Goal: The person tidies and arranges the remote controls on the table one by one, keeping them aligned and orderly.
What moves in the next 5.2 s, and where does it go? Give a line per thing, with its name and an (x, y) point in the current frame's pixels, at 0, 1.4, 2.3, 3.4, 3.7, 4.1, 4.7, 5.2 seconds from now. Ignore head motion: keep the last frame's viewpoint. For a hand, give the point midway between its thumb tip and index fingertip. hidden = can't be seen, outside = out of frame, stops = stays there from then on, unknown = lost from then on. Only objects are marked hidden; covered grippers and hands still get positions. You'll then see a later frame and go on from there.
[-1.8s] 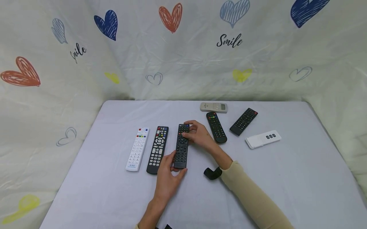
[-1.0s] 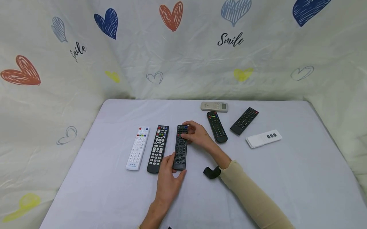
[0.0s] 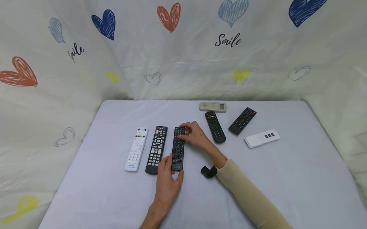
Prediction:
left hand: (183, 163) (182, 162) (194, 156) (207, 153) (210, 152) (211, 150) (212, 148) (212, 147)
right hand: (184, 132) (186, 131) (200, 121) (223, 114) (225, 116) (222, 118) (221, 119) (219, 118)

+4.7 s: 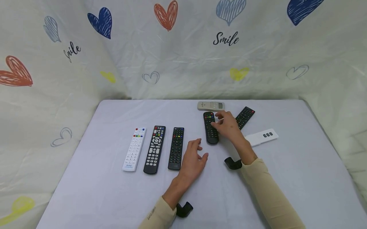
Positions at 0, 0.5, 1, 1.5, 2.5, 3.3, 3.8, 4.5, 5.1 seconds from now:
black rounded remote: (210, 128) (209, 128) (209, 128) (209, 129) (211, 133) (208, 136) (206, 138) (203, 143) (199, 147)
left hand: (210, 147) (210, 146) (212, 144) (213, 141) (215, 144) (211, 146) (210, 149) (207, 155) (203, 158)
right hand: (219, 119) (217, 117) (215, 115) (212, 117) (214, 121) (213, 122) (212, 125) (209, 129) (205, 133)

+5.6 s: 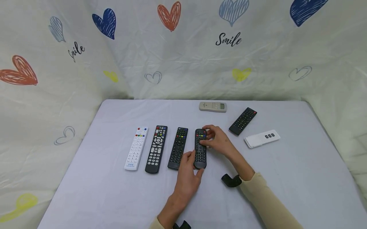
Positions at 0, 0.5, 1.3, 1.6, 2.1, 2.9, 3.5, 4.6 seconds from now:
left hand: (204, 160) (204, 160) (203, 158) (203, 154) (201, 140) (202, 130) (205, 125) (210, 116)
right hand: (206, 135) (207, 135) (208, 135) (210, 132) (219, 124) (225, 117) (226, 114) (228, 113)

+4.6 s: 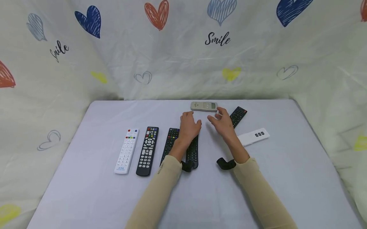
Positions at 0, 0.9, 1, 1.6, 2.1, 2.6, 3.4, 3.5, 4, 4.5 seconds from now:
beige remote with display: (204, 106) (204, 106) (204, 106) (204, 110) (204, 111) (204, 112) (208, 112) (209, 113) (212, 119) (212, 126)
left hand: (201, 116) (200, 111) (200, 111) (196, 112) (198, 114) (198, 114) (206, 117) (208, 118) (212, 127) (215, 134)
right hand: (219, 112) (219, 110) (218, 110) (221, 110) (218, 111) (220, 111) (224, 106) (224, 106) (225, 108) (223, 113)

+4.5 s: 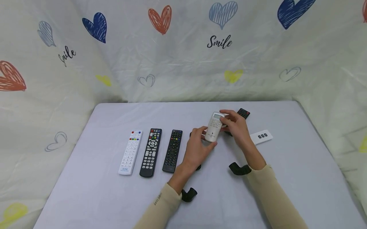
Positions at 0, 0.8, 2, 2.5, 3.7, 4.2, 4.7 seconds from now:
beige remote with display: (214, 127) (213, 136) (218, 146) stops
left hand: (217, 136) (219, 143) (224, 154) stops
right hand: (225, 114) (221, 122) (224, 133) (225, 135) stops

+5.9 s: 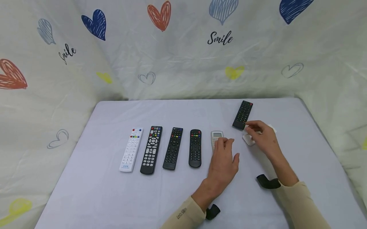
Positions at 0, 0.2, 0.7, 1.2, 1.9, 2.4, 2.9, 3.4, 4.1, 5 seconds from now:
white remote with three dark buttons: (250, 139) (250, 139) (250, 139) (258, 133) (256, 135) (256, 138) (257, 139) (255, 138) (252, 145) (246, 147)
left hand: (242, 147) (245, 147) (250, 145) (251, 145) (252, 145) (254, 148) (257, 150) (257, 150) (259, 155) (253, 156)
right hand: (252, 125) (258, 124) (273, 126) (280, 130) (276, 131) (273, 132) (271, 131) (270, 128) (261, 132) (253, 134)

